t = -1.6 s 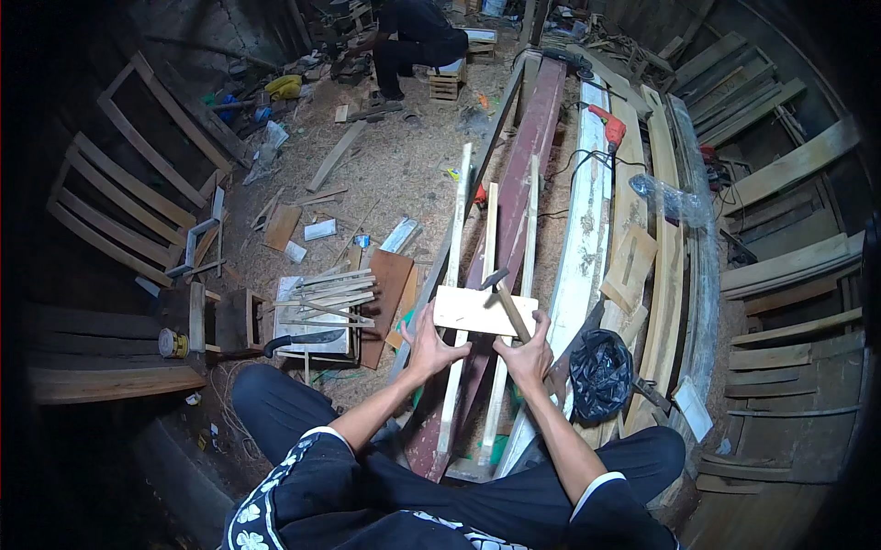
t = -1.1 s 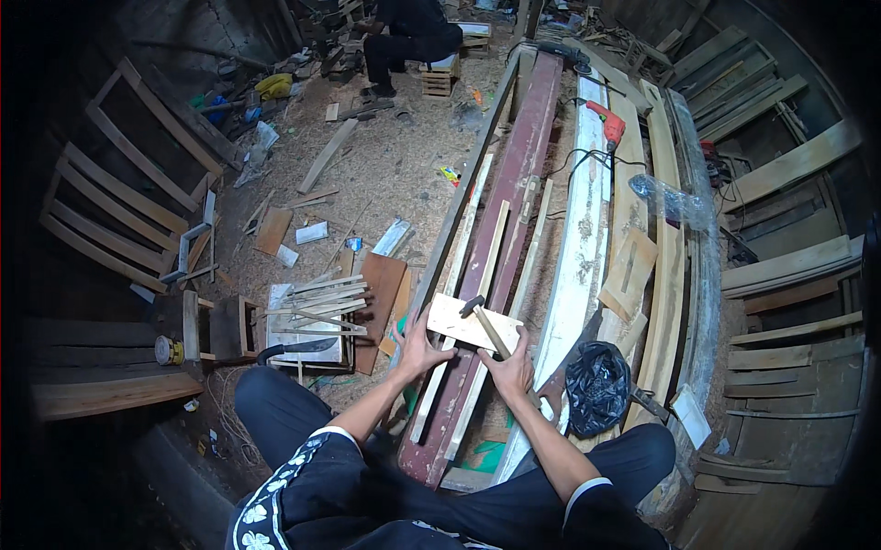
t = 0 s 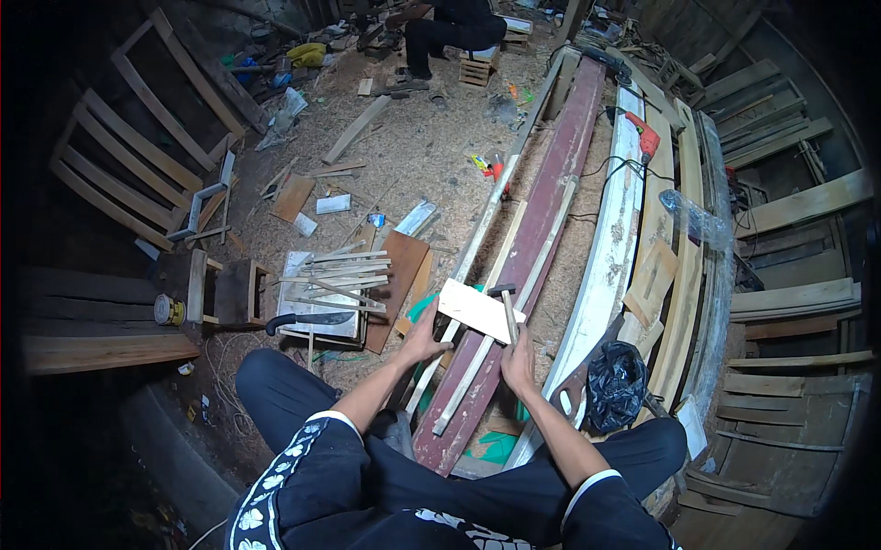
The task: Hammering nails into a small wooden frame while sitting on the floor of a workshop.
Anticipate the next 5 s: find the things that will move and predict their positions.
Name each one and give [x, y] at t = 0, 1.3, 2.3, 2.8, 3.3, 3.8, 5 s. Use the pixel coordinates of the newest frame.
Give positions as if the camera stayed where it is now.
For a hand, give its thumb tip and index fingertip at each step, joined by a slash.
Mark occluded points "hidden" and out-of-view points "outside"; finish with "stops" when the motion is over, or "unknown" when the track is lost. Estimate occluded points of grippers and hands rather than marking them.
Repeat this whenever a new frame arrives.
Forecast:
wooden frame of long strips with a cross block: [480, 311] [496, 311] [492, 310] [497, 306] [506, 303] [511, 300] [551, 290]
hammer with wooden handle: [509, 312] [546, 306] [598, 318] stops
left hand: [453, 347]/[434, 294] [475, 331]/[470, 293] [467, 359]/[465, 314] [451, 395]/[450, 355] [463, 392]/[463, 353] [465, 394]/[468, 354] [501, 369]/[508, 338]
right hand: [511, 344]/[522, 322] [542, 340]/[554, 322] [513, 356]/[532, 332] [477, 384]/[506, 362] [496, 380]/[518, 361] [496, 385]/[522, 364] [529, 361]/[552, 347]

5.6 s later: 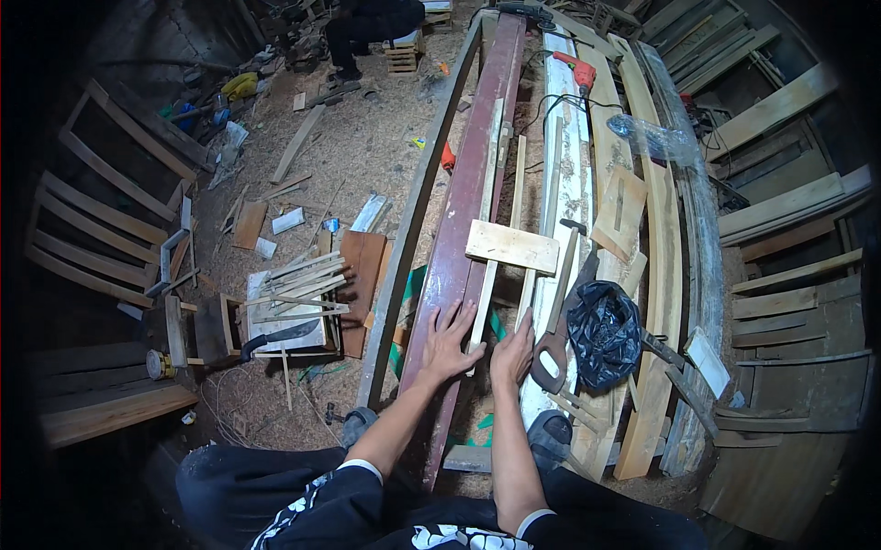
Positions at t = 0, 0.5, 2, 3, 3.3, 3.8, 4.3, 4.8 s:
hammer with wooden handle: [566, 260] [566, 260] [569, 258] [521, 264] stops
left hand: [483, 346]/[476, 306] [485, 344]/[476, 305] [492, 302]/[483, 264] [483, 290]/[476, 264] [484, 290]/[478, 265] [484, 289]/[476, 263] [476, 289]/[474, 263] [475, 307]/[473, 285]
right hand: [513, 332]/[533, 308] [510, 330]/[525, 305] [549, 306]/[568, 283] [513, 327]/[529, 299] [514, 327]/[530, 296] [512, 327]/[530, 300] [506, 321]/[529, 298] [526, 309]/[546, 293]

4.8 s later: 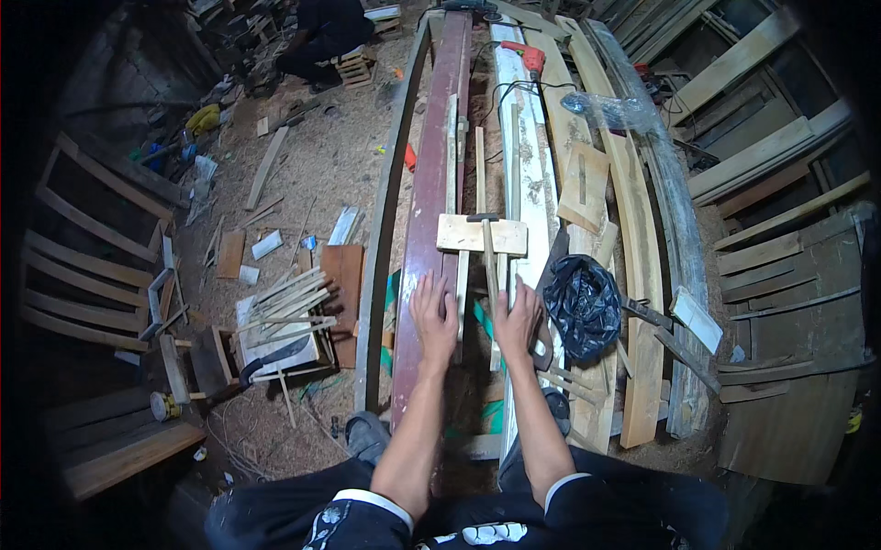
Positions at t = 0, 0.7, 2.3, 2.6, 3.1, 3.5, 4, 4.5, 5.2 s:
left hand: [452, 299]/[447, 278] [506, 312]/[503, 289] [657, 499]/[671, 471] outside/[609, 528] outside outside [219, 541]/[214, 524] [173, 502]/[173, 492] [127, 372]/[130, 358]
right hand: [502, 294]/[519, 276] [531, 339]/[544, 326] [692, 480]/[700, 459] [674, 506]/[683, 484] outside/[582, 533] outside/[412, 546] [262, 518]/[248, 499] [187, 446]/[176, 426] [168, 378]/[167, 358]

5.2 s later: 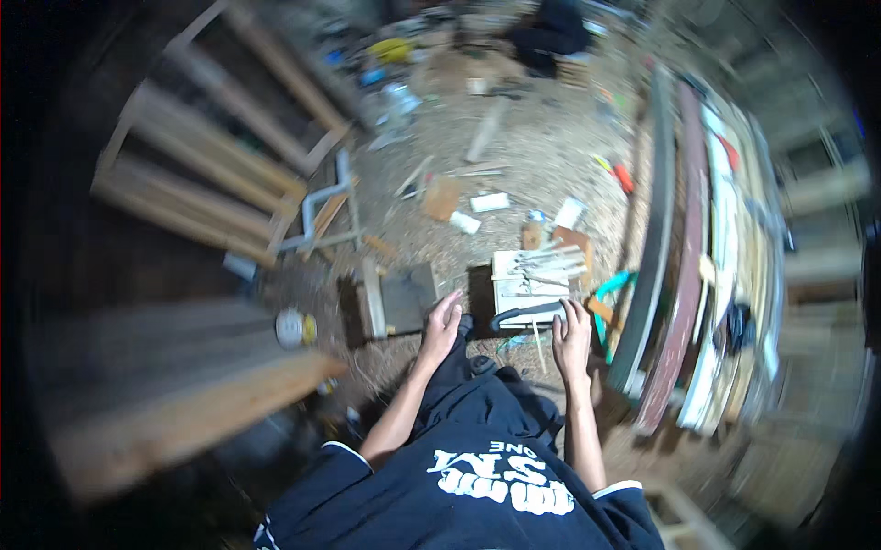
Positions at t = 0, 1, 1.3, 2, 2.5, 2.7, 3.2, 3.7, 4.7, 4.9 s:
left hand: [461, 305]/[460, 289] [529, 269]/[542, 259] [522, 266]/[536, 261] [537, 258]/[550, 256] [520, 280]/[535, 276] [518, 282]/[531, 278] [521, 288]/[531, 290] [514, 289]/[524, 291] [514, 281]/[525, 279] [515, 284]/[527, 282]
right hand: [558, 320]/[565, 302] [556, 366]/[567, 364] [529, 341]/[537, 343] [528, 302]/[539, 303] [514, 307]/[535, 314] [515, 309]/[538, 316] [514, 311]/[534, 322] [520, 307]/[535, 314] [516, 297]/[519, 299] [519, 297]/[523, 299]

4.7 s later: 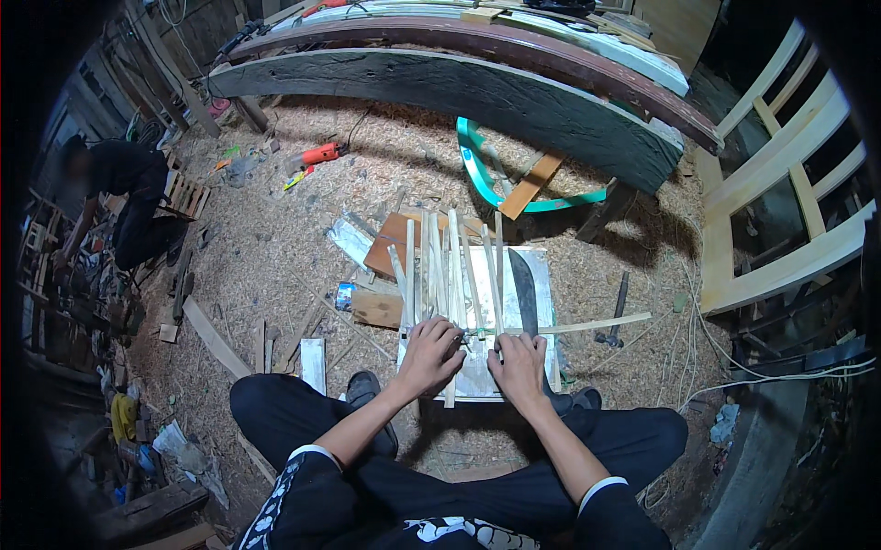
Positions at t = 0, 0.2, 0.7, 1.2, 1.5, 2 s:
thin wooden stick: [491, 280] [493, 278] [512, 280] [513, 275] [521, 279] [546, 279]
left hand: [463, 354]/[461, 331] [469, 351]/[468, 326] [481, 344]/[485, 323] [478, 343]/[483, 328] [484, 351]/[487, 327] [497, 369]/[498, 339]
right hand: [495, 351]/[500, 347] [498, 347]/[501, 337] [522, 340]/[524, 327] [514, 344]/[514, 333] [528, 338]/[530, 322] [538, 346]/[550, 324]

